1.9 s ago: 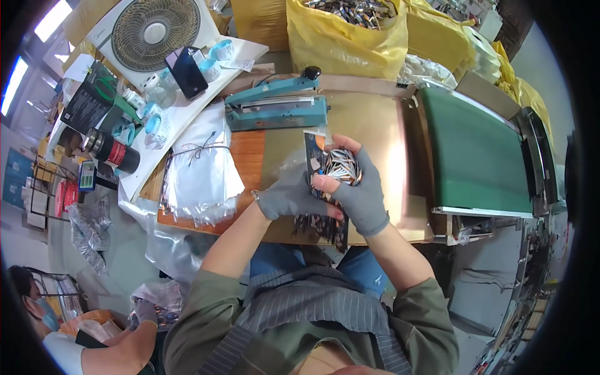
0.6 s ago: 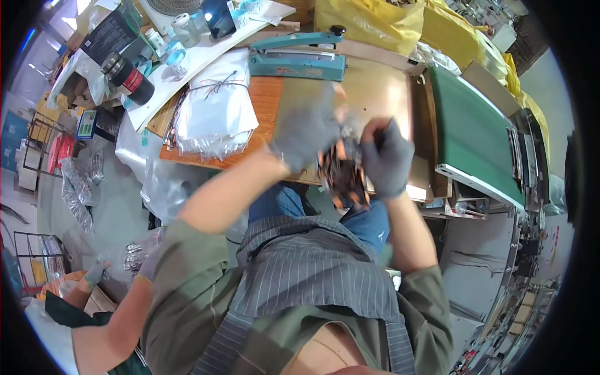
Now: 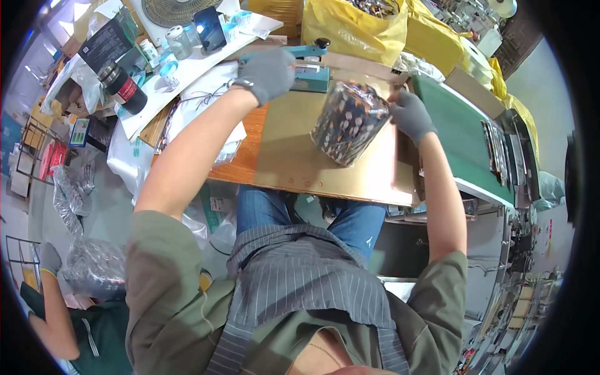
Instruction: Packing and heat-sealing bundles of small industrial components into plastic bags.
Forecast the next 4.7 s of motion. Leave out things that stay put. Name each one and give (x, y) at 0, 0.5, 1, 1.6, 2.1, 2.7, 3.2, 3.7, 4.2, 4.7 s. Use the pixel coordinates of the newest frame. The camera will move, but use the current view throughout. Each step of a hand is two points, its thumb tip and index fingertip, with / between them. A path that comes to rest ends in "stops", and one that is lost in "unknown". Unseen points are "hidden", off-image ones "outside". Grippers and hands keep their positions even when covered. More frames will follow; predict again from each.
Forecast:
bundle of black patterned packets: (348, 124) (345, 115) (334, 117) (295, 126) (275, 115) (288, 122) (269, 122) stops
small clear plastic bag: (348, 119) (347, 110) (335, 112) (295, 121) (275, 113) (289, 118) (270, 120) stops
small clear plastic bag: hidden hidden hidden hidden hidden hidden (211, 126) (269, 139) (293, 132) (274, 115)
teal heat sealer lever: (298, 51) (298, 51) (298, 51) (277, 53) (277, 68) (282, 57) stops
left hand: (296, 61)/(294, 61) (317, 72)/(309, 76) (329, 74)/(333, 62) (292, 101)/(293, 103) (272, 97)/(271, 101) (283, 132)/(277, 123) (200, 121)/(199, 122) (272, 138)/(278, 140) (280, 126)/(290, 113) (308, 114)/(289, 103)
right hand: (397, 102)/(396, 98) (396, 93)/(393, 84) (348, 88)/(358, 93) (309, 31)/(318, 37) (317, 60)/(324, 65) (286, 151)/(298, 136) (329, 172)/(333, 163) (298, 148)/(297, 142) (382, 163)/(403, 151) (449, 145)/(468, 157)

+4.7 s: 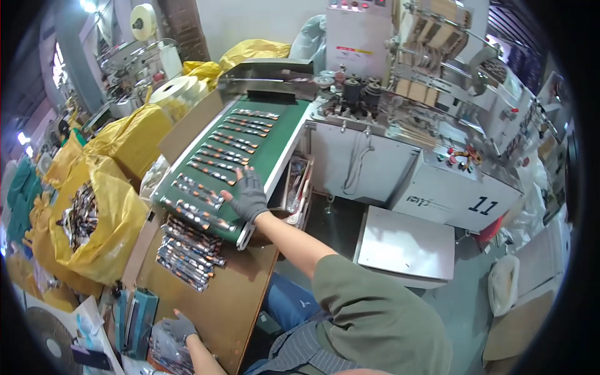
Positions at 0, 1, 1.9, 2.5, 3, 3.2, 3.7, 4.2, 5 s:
bundle of black patterned packets: (191, 251) (191, 251) (191, 251) (190, 248) (192, 271) (153, 281) (223, 353) (266, 344) (180, 319)
small clear plastic bag: (172, 337) hidden (174, 339) (174, 329) (178, 307) (160, 335) (166, 349) (174, 363) (180, 321)
left hand: (175, 310)/(162, 319) (174, 300)/(162, 309) (178, 311)/(166, 317) (174, 291)/(168, 299) (167, 267)/(179, 268) (167, 297)/(146, 286) (204, 353)/(198, 331) (194, 363)/(187, 352) (172, 327)/(166, 327)
right hand: (224, 193)/(243, 168) (219, 196)/(235, 173) (227, 195)/(242, 173) (183, 228)/(183, 197) (172, 266)/(178, 269) (161, 292)/(152, 278) (177, 355)/(153, 324) (191, 332)/(184, 339) (187, 298)/(184, 297)

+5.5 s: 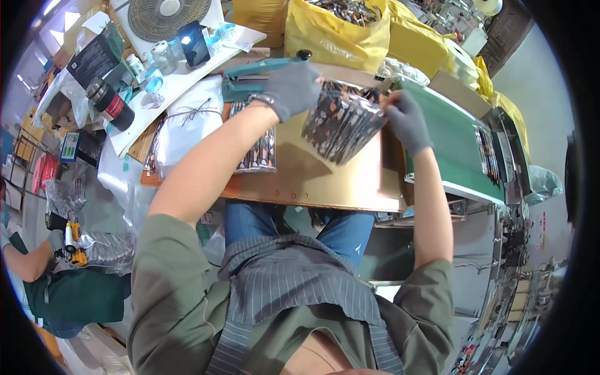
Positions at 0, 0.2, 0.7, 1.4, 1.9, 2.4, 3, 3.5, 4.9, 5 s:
bundle of black patterned packets: (260, 145) (260, 145) (260, 145) (260, 145) (260, 145) (264, 142) (268, 179) (230, 202) (90, 190) hidden
small clear plastic bag: (260, 145) (260, 145) (260, 145) (260, 145) (260, 145) (264, 143) (269, 179) (232, 201) hidden hidden
bundle of black patterned packets: (343, 124) (341, 133) (294, 150) (273, 144) (270, 136) (278, 134) (289, 167) (259, 177) (114, 136) hidden
small clear plastic bag: (345, 119) (345, 125) (293, 133) (269, 122) (267, 123) (267, 124) (270, 171) (229, 190) hidden hidden
teal heat sealer lever: (264, 66) (264, 66) (264, 66) (263, 78) (266, 68) stops
large translucent sack with green print: (156, 218) (156, 218) (156, 218) (156, 218) (156, 218) (156, 218) (153, 225) (187, 228) (122, 209) (117, 179)
left hand: (320, 84)/(313, 93) (329, 90)/(329, 93) (301, 126)/(300, 111) (267, 109)/(262, 111) (241, 123)/(229, 129) (254, 164)/(245, 130) (193, 184)/(191, 174) (217, 242)/(217, 240) (214, 271)/(197, 250) (190, 259)/(164, 238)
right hand: (386, 109)/(386, 107) (397, 104)/(405, 96) (318, 84)/(325, 83) (303, 69)/(309, 72) (285, 93)/(309, 85) (275, 169)/(287, 127) (293, 182)/(281, 171) (256, 188)/(233, 172) (118, 201)/(118, 187) (129, 187)/(130, 168)

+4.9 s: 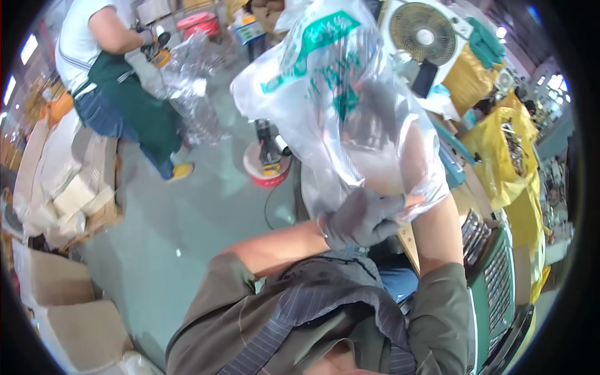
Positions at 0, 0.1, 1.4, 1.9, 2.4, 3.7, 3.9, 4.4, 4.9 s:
bundle of black patterned packets: (342, 70) hidden hidden (282, 168) hidden hidden hidden hidden hidden
bundle of black patterned packets: (352, 66) hidden hidden (286, 160) hidden hidden hidden hidden hidden
large translucent sack with green print: (342, 108) (370, 92) (304, 180) (286, 170) (309, 182) (309, 182) (309, 182) (287, 174) (308, 180)
roll of labels with blue backing: (383, 75) (383, 75) (383, 75) (383, 75) (386, 83) (298, 119) (324, 115) (355, 86) (372, 70)
white adhesive label: hidden hidden hidden hidden hidden (296, 123) (241, 127) hidden hidden
left hand: (398, 211)/(418, 187) (402, 187)/(420, 159) (281, 142)/(287, 145) (229, 123)/(236, 128) (255, 148)/(259, 135) (283, 112)/(283, 108) (233, 126)/(235, 128) (246, 174)/(244, 175) (242, 114)/(245, 116)
right hand: (361, 102)/(358, 96) (379, 107)/(380, 99) (330, 194)/(328, 178) (317, 191)/(318, 161) (395, 86)/(386, 65) (308, 114)/(303, 113) (320, 117)/(312, 117) (320, 164)/(315, 159) (383, 77)/(383, 71)

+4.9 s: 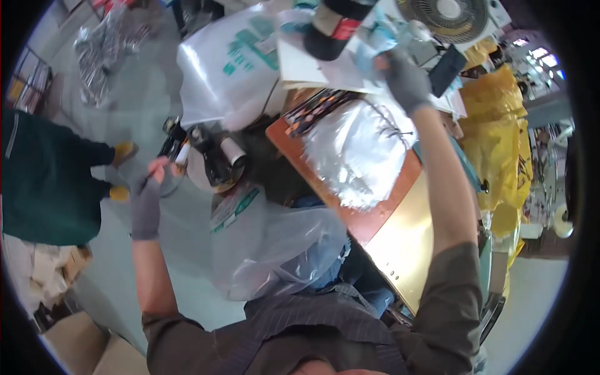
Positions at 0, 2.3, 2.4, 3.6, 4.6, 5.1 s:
bundle of black patterned packets: hidden (397, 286) (395, 285) (386, 288) (454, 248) (470, 266)
small clear plastic bag: hidden hidden hidden (436, 230) (460, 245) (473, 264)
left hand: (162, 167)/(168, 160) (416, 292)/(418, 274) (409, 284)/(409, 268) (429, 287)/(422, 282) (482, 220)/(476, 211) (501, 259)/(503, 247)
right hand: (391, 68)/(391, 55) (439, 267)/(440, 237) (437, 267)/(436, 243) (430, 264)/(425, 245) (490, 249)/(484, 248) (489, 261)/(484, 261)

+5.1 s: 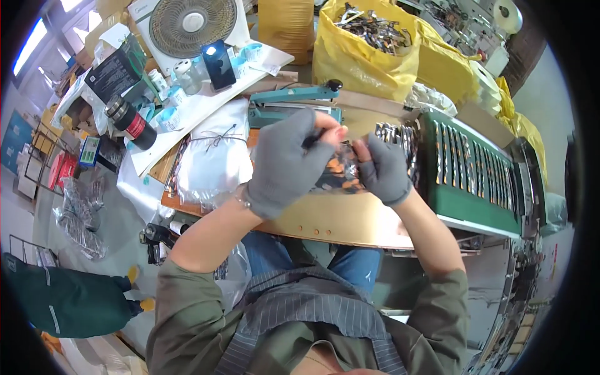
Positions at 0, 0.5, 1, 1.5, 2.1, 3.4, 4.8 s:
bundle of black patterned packets: (337, 171) (307, 179) (310, 185) (297, 156) (291, 156) (279, 161) (279, 161)
small clear plastic bag: (337, 166) (307, 172) (310, 179) (297, 153) (292, 154) (278, 160) (278, 160)
bundle of black patterned packets: (412, 153) (412, 153) (412, 153) (412, 153) (412, 153) (379, 161) (305, 250)
left hand: (336, 131)/(328, 118) (308, 147)/(308, 148) (310, 158)/(306, 161) (296, 120)/(286, 133) (292, 126)/(287, 132) (365, 147)/(349, 142) (256, 197)/(257, 193)
right hand: (355, 144)/(359, 148) (323, 128)/(329, 129) (331, 99)/(337, 101) (323, 79)/(331, 80) (326, 96)/(334, 96) (399, 145)/(415, 149) (304, 198)/(296, 199)

